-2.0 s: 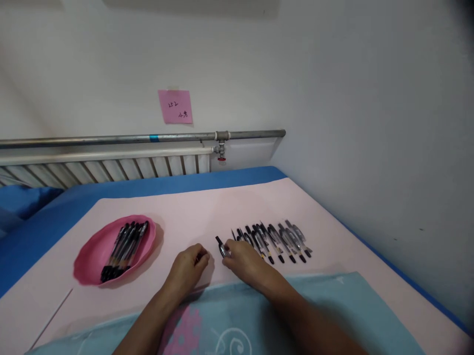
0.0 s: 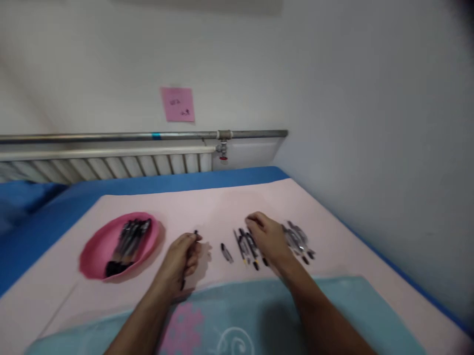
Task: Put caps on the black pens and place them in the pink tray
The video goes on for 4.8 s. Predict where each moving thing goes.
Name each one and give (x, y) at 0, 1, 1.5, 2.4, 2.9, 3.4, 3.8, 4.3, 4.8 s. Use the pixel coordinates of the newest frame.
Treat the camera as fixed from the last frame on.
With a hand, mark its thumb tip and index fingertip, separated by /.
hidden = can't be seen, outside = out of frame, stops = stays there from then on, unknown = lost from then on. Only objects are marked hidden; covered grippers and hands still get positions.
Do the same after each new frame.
clear pen barrel with black ends: (190, 259) (200, 262) (200, 262) (200, 262) (200, 262) (200, 262) (200, 262) (202, 255) (203, 256)
clear and black pen cap: (227, 253) (227, 253) (224, 250) (233, 225) (220, 237) (146, 216) hidden hidden hidden
black gel pen: hidden hidden (125, 244) (206, 251) (203, 253) (134, 233) (126, 240) hidden hidden
left hand: (198, 235)/(200, 240) (141, 232)/(141, 234) (138, 238)/(137, 240) (210, 248)/(213, 249) (211, 247)/(214, 246) (142, 228)/(142, 226) (130, 236)/(126, 241) (205, 247)/(205, 249) (207, 251)/(205, 257)
right hand: (250, 220)/(246, 223) (233, 244)/(232, 249) (228, 255)/(224, 255) (233, 226)/(234, 229) (219, 240)/(222, 243) (228, 232)/(225, 229) (248, 218)/(245, 217) (243, 246)/(241, 251) (243, 255)/(237, 256)

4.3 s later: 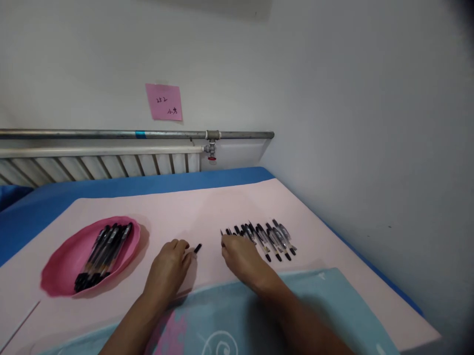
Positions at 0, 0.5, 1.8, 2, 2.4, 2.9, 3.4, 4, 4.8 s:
clear pen barrel with black ends: (186, 259) (188, 260) (191, 257) (192, 257) (192, 258) (185, 254) (186, 255) (195, 262) (196, 266)
thin black ink refill: (224, 238) (225, 241) (235, 221) (231, 223) (217, 233) (198, 236) (200, 235) (211, 248) hidden
small silver pen tip: hidden hidden hidden hidden hidden hidden hidden (220, 237) (215, 249)
left hand: (189, 251)/(190, 252) (192, 254)/(189, 261) (201, 248)/(205, 247) (201, 248)/(205, 248) (200, 248)/(203, 248) (192, 243)/(197, 244) (194, 243)/(198, 246) (204, 252)/(205, 260) (207, 255)/(209, 263)
right hand: (229, 247)/(226, 252) (229, 256)/(222, 257) (226, 225)/(226, 228) (223, 227)/(224, 230) (214, 237)/(211, 237) (239, 251)/(236, 255) (234, 265)/(228, 268) (225, 238)/(218, 237) (221, 246)/(212, 249)

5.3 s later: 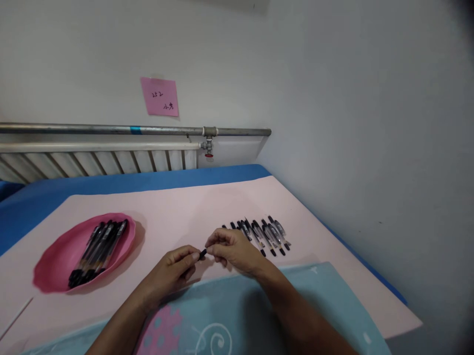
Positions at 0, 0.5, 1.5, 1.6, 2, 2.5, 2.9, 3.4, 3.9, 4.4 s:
small silver pen tip: (207, 250) (205, 241) (203, 243) (202, 241) (201, 239) (203, 239) (202, 240) (202, 236) (205, 239) hidden
clear and black pen cap: hidden hidden hidden hidden hidden hidden hidden (225, 240) (217, 245) (210, 233)
left hand: (201, 251)/(203, 260) (195, 248)/(196, 257) (194, 247)/(200, 255) (194, 247)/(199, 255) (194, 245)/(198, 253) (195, 245)/(199, 252) (197, 247)/(199, 251) (196, 246)/(200, 249) (199, 249)/(201, 254) (198, 249)/(201, 255)
right hand: (210, 250)/(208, 249) (206, 245)/(199, 240) (203, 239)/(203, 240) (202, 241)/(199, 239) (202, 238)/(199, 239) (202, 238)/(201, 240) (205, 234)/(204, 237) (229, 233)/(228, 237) (219, 246)/(219, 246) (207, 235)/(208, 237)

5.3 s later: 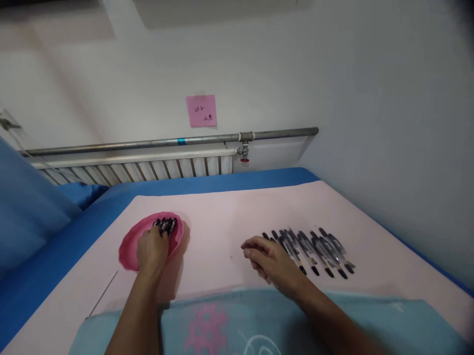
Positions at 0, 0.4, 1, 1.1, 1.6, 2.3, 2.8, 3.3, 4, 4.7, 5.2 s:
clear pen barrel with black ends: (279, 250) (279, 250) (265, 257) (260, 257) (243, 258) (237, 247) (240, 251) (242, 256) (240, 256) (238, 256) (243, 261)
thin black ink refill: hidden hidden (268, 241) (268, 245) (260, 251) (283, 226) (288, 225) (266, 237) (253, 239) (253, 240) (257, 244)
left hand: (164, 230)/(161, 232) (182, 226)/(178, 226) (227, 247)/(228, 246) (228, 248)/(229, 247) (246, 249)/(240, 249) (246, 241)/(249, 239) (249, 246)/(254, 247) (251, 250)/(255, 253) (247, 245)/(251, 251) (248, 245)/(250, 253) (252, 249)/(254, 257)
right hand: (245, 248)/(242, 250) (284, 235)/(279, 239) (274, 254)/(272, 259) (277, 252)/(274, 257) (271, 260)/(264, 258) (279, 224)/(278, 226) (281, 224)/(279, 227) (262, 238)/(260, 238) (276, 251)/(270, 250) (285, 259)/(279, 262) (274, 230)/(272, 230)

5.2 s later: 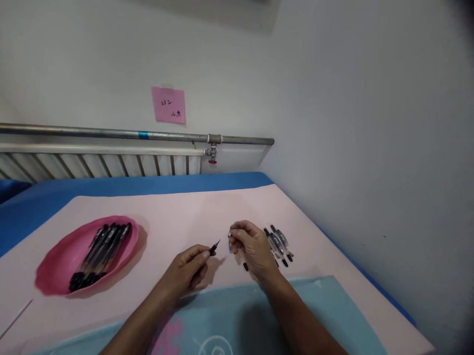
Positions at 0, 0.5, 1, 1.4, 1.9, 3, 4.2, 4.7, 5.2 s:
small silver pen tip: (230, 234) (221, 240) (215, 238) (216, 239) (214, 241) (215, 241) (212, 241) (212, 243) hidden
clear and black pen cap: hidden hidden hidden hidden hidden hidden (225, 244) (223, 230) (209, 240)
right hand: (232, 230)/(231, 229) (222, 236)/(223, 234) (217, 238)/(211, 236) (215, 238)/(210, 239) (214, 240)/(210, 239) (216, 237)/(213, 240) (230, 249)/(226, 245) (222, 233)/(225, 230) (208, 247)/(212, 243)

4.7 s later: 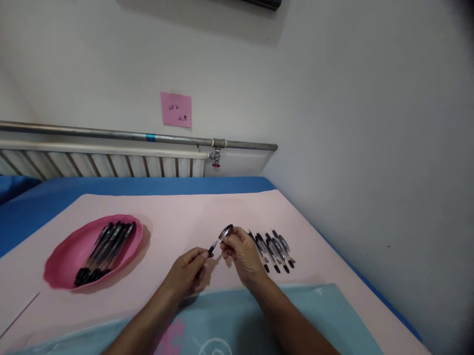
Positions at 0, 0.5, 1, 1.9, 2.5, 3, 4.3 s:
clear pen barrel with black ends: (201, 263) (198, 262) (124, 224) hidden hidden hidden hidden
clear and black pen cap: (225, 233) (211, 242) (140, 210) hidden hidden hidden hidden
clear pen barrel with black ends: hidden hidden hidden (236, 255) (207, 265) (201, 265) (188, 253)
thin black ink refill: hidden (241, 245) (241, 245) (241, 245) (241, 245) (235, 251) (235, 225)
left hand: (211, 250)/(213, 258) (207, 248)/(209, 256) (136, 222)/(136, 219) (103, 235)/(96, 238) (208, 253)/(209, 262) (204, 251)/(203, 262) (197, 244)/(202, 244)
right hand: (225, 236)/(227, 233) (210, 249)/(214, 245) (208, 245)/(208, 244) (247, 242)/(243, 245) (212, 265)/(209, 261) (242, 247)/(241, 252) (234, 227)/(234, 228)

